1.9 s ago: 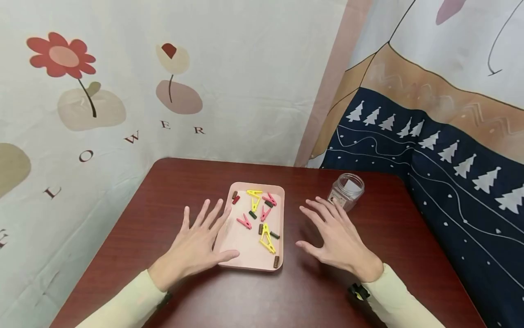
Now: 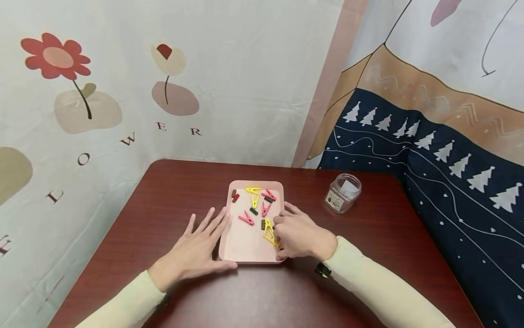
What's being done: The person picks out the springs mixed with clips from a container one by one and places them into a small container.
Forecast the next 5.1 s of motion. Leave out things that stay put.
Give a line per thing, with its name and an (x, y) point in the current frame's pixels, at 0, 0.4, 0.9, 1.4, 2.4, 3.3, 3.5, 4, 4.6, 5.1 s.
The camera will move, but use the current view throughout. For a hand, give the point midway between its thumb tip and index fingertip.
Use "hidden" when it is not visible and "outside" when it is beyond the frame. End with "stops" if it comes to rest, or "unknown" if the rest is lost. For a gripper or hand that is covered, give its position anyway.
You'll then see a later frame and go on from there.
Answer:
small brown spring: hidden hidden hidden (279, 246) (281, 231) (297, 217) (300, 214) (310, 205) (320, 198) (331, 191)
right hand: (271, 254) (273, 255) (270, 252) (271, 247) (274, 235) (291, 220) (294, 217) (303, 209) (314, 199) (327, 193)

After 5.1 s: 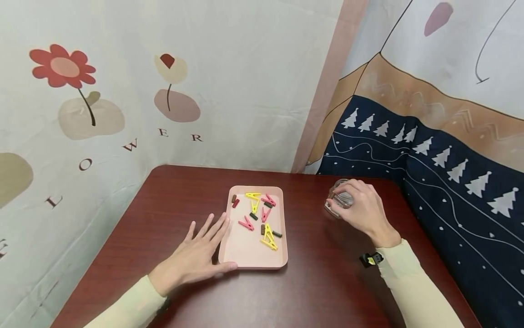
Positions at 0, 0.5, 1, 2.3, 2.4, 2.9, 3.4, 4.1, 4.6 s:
small brown spring: (330, 196) (340, 191) (347, 187) hidden hidden hidden hidden hidden hidden
right hand: (326, 198) (336, 193) (342, 187) (343, 187) (343, 187) (344, 187) (343, 186) (335, 187) (326, 189)

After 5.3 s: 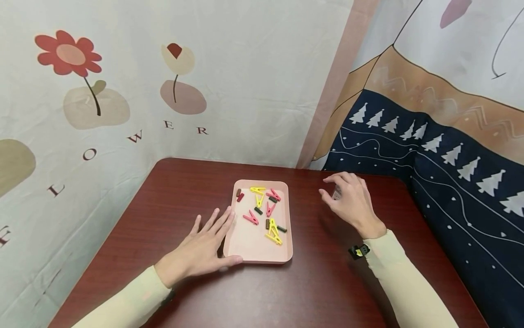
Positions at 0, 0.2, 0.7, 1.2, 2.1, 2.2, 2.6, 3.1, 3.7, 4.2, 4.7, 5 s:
right hand: (316, 187) (312, 188) (299, 193) (286, 197) (271, 208) (269, 210) (264, 216) (259, 221) (259, 224) stops

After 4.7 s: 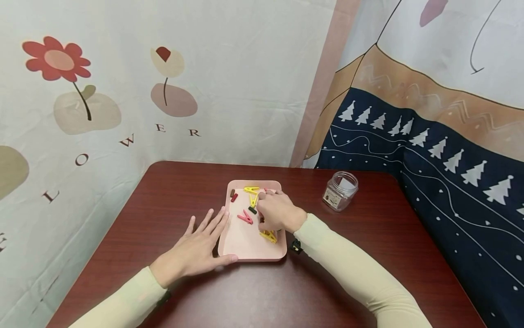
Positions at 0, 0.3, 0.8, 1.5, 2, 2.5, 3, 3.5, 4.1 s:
small brown spring: (261, 220) (261, 219) (261, 217) (265, 212) (273, 207) (281, 202) (291, 199) (302, 195) (321, 188)
right hand: (254, 226) (255, 225) (254, 223) (259, 217) (267, 213) (274, 206) (284, 203) (296, 198) (317, 190)

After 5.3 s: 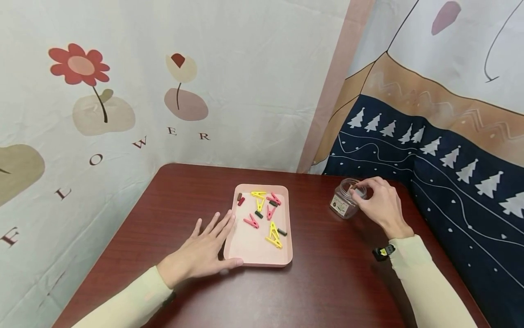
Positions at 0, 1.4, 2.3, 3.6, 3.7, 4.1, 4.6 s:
right hand: (350, 189) (350, 187) (345, 188) (319, 198) (317, 199) (307, 202) (295, 207)

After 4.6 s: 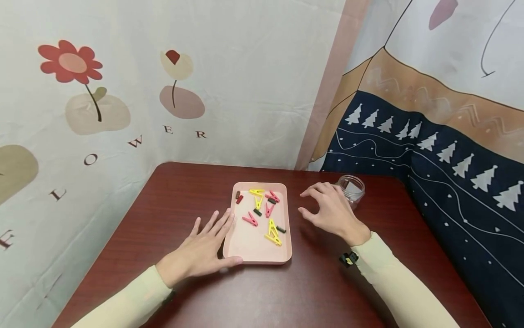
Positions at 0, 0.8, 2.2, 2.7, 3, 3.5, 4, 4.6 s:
small black spring: (281, 230) (281, 230) hidden hidden hidden hidden (277, 213) (280, 208)
right hand: (294, 205) (277, 215) (271, 230) (270, 227) (269, 226) (270, 225) (269, 217) (270, 212)

